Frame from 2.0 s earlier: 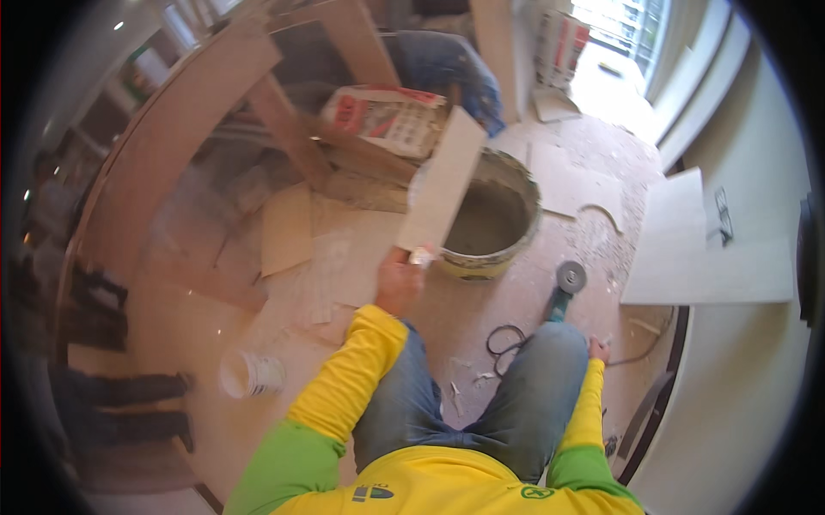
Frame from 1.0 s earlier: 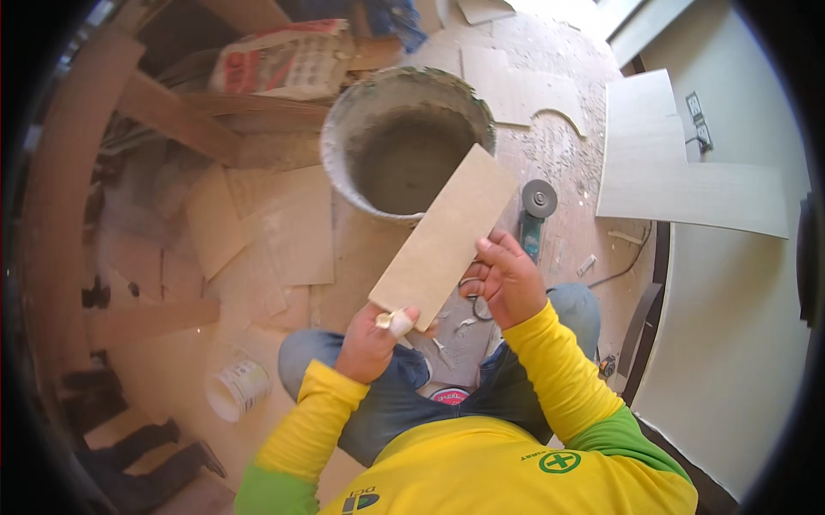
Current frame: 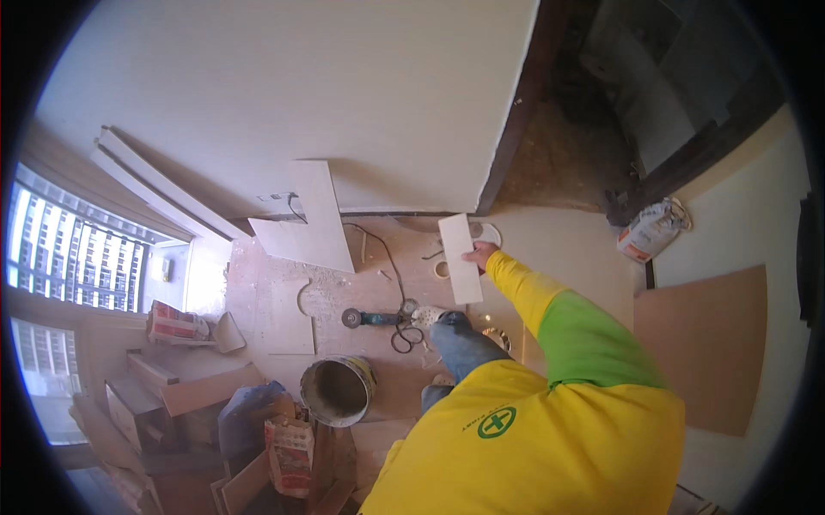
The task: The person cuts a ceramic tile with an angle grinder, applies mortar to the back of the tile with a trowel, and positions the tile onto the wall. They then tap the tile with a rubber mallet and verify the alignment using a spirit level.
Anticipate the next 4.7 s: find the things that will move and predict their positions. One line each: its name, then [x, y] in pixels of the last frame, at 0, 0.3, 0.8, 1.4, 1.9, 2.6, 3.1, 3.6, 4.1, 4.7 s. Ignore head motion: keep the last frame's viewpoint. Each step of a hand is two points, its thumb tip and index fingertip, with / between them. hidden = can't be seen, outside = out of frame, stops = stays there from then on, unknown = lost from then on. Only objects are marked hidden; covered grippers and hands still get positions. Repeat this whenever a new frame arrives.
rectangular beige ceramic tile: [460, 259] [598, 325] [612, 342] [629, 290] [644, 227] [624, 117] [601, 68] [599, 72] [585, 31] [582, 23]
left hand: [430, 419]/[421, 407] [397, 429]/[390, 420] [419, 390]/[415, 373] [559, 223]/[549, 220] [536, 143]/[528, 145] [521, 88]/[508, 93] [508, 55]/[501, 60] [540, 8]/[538, 11] [532, 10]/[530, 12] outside
right hand: [463, 255]/[466, 251] [601, 321]/[602, 321] [617, 336]/[617, 343] [632, 286]/[633, 289] [642, 230]/[646, 236] [624, 116]/[629, 121] [601, 65]/[604, 70] [596, 70]/[602, 77] [586, 29]/[589, 34] [581, 21]/[586, 27]

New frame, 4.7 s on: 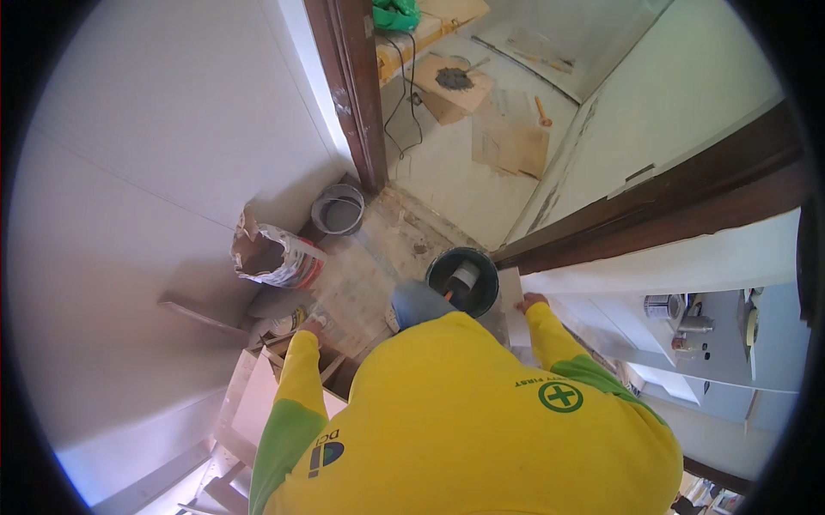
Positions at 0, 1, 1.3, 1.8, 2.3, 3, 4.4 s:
rectangular beige ceramic tile: [514, 306] [511, 215] [536, 173] [573, 112] [593, 43] outside [522, 21]
left hand: [318, 343]/[322, 332] [395, 165]/[388, 167] [444, 129]/[434, 134] [484, 103]/[477, 106] [559, 42]/[559, 48] outside [520, 17]/[517, 22]
right hand: [512, 304]/[522, 298] [512, 211]/[520, 214] [538, 170]/[540, 177] [577, 110]/[578, 116] [597, 45]/[597, 47] [565, 3]/[562, 3] [525, 20]/[522, 24]

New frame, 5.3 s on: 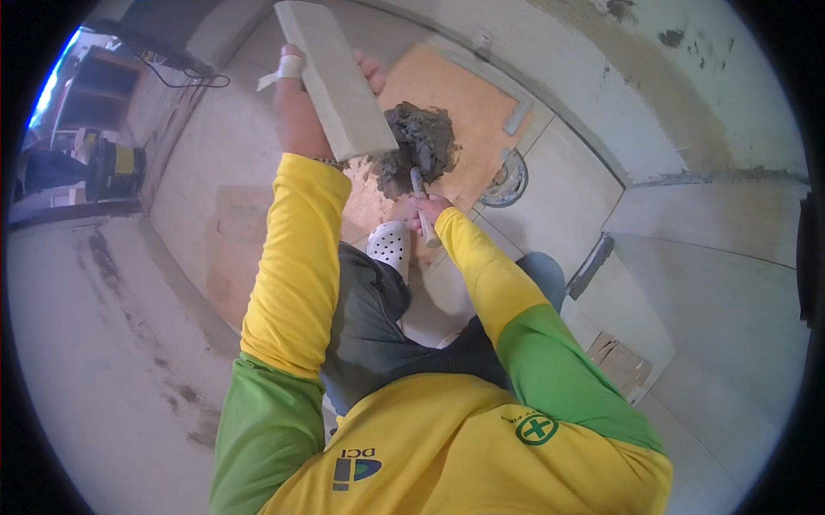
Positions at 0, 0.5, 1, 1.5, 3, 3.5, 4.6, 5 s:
rectangular beige ceramic tile: [335, 82] [284, 99] [278, 98] [297, 96] [385, 93] [385, 96] [365, 96] [376, 92]
wooden-handled trowel: [418, 187] [458, 164] [449, 199] [455, 192] [452, 76] [460, 97] [499, 150] [452, 131]
left hand: [290, 47]/[353, 44] [229, 85]/[276, 64] [223, 100]/[255, 76] [260, 86]/[279, 74] [346, 68]/[374, 67] [342, 66]/[370, 72] [329, 75]/[349, 73] [335, 69]/[360, 65]
right hand: [412, 195]/[415, 201] [475, 179]/[476, 162] [447, 220]/[454, 219] [478, 211]/[459, 212] [488, 143]/[494, 91] [478, 150]/[493, 109] [571, 199]/[549, 156] [489, 180]/[492, 142]

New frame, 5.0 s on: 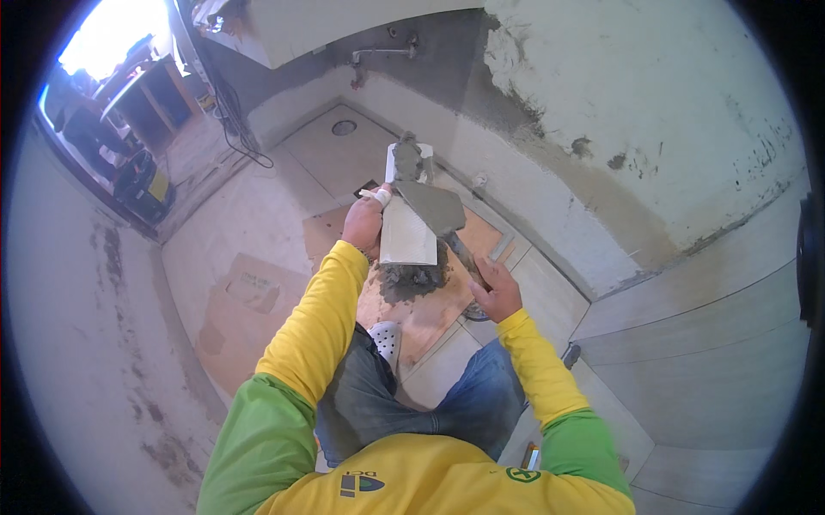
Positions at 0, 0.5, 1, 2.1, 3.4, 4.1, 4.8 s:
rectangular beige ceramic tile: [409, 206] [416, 210] [424, 216] [428, 216] [418, 207] [391, 188] [359, 191]
wooden-handled trowel: [454, 242] [524, 205] [519, 209] [560, 162] [517, 223] [482, 253] [457, 291]
left hand: [387, 183]/[400, 185] [399, 193]/[408, 194] [410, 201]/[421, 201] [412, 200]/[423, 200] [399, 186]/[414, 187] [374, 179]/[379, 179] [332, 175]/[339, 178]
right hand: [475, 283]/[480, 254] [553, 254]/[556, 228] [566, 234]/[555, 221] [600, 212]/[602, 181] [563, 249]/[561, 226] [497, 289]/[499, 267] [466, 296]/[472, 296]

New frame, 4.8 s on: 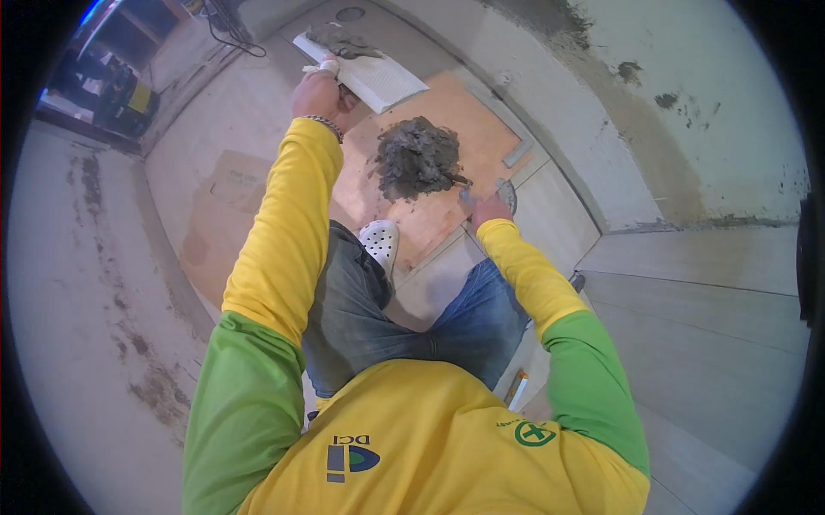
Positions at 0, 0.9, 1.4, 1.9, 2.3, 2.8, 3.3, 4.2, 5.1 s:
rectangular beige ceramic tile: [361, 70] [357, 71] [376, 79] [417, 91] [388, 72] [375, 68] [373, 72] [397, 86] [378, 71]
wooden-handled trowel: [465, 194] [473, 181] [488, 137] [466, 142] [490, 155] [470, 186] [464, 203] [471, 148] [470, 181]
left hand: [327, 51]/[337, 54] [336, 52]/[340, 56] [354, 60]/[360, 63] [387, 67]/[400, 66] [361, 55]/[373, 55] [347, 53]/[357, 52] [345, 54]/[353, 54] [366, 65]/[376, 66] [349, 54]/[359, 55]
right hand: [476, 202]/[482, 202] [495, 206]/[487, 197] [511, 202]/[510, 170] [484, 193]/[491, 165] [504, 199]/[510, 173] [486, 198]/[487, 193] [482, 216]/[475, 214] [493, 198]/[496, 172] [486, 199]/[485, 186]

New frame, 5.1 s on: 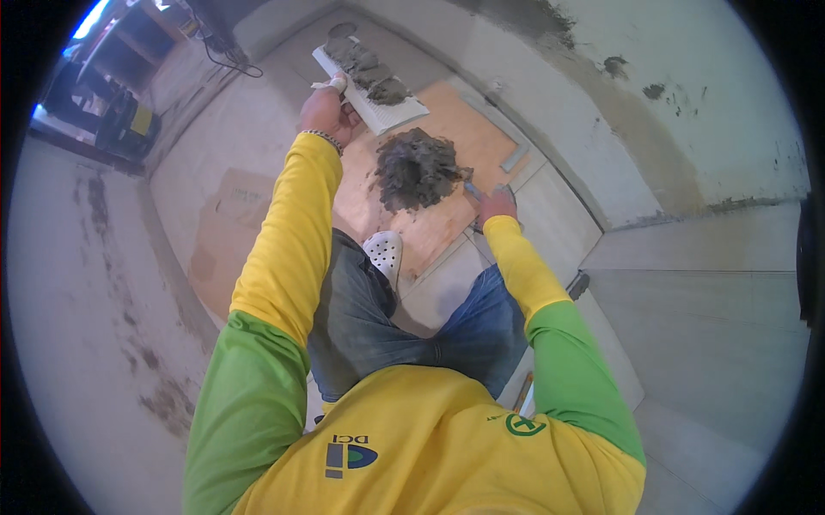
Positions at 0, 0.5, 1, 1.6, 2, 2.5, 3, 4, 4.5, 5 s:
rectangular beige ceramic tile: [370, 86] [366, 88] [388, 96] [393, 85] [399, 84] [418, 98] [412, 94] [397, 87] [362, 57] [378, 67]
wooden-handled trowel: [469, 188] [479, 199] [481, 152] [511, 154] [516, 140] [524, 74] [524, 139] [500, 164] [487, 159] [496, 161]
left hand: [340, 71]/[350, 72] [338, 74]/[347, 74] [357, 80]/[366, 82] [365, 72]/[379, 71] [368, 63]/[382, 61] [392, 77]/[407, 77] [385, 70]/[401, 70] [368, 72]/[379, 72] [342, 57]/[350, 54] [360, 61]/[364, 58]
right hand: [486, 205]/[483, 192] [507, 229]/[501, 211] [511, 211]/[511, 177] [535, 206]/[540, 180] [549, 205]/[552, 167] [574, 134]/[566, 100] [588, 187]/[573, 152] [509, 231]/[520, 199] [506, 231]/[515, 197] [528, 224]/[531, 188]

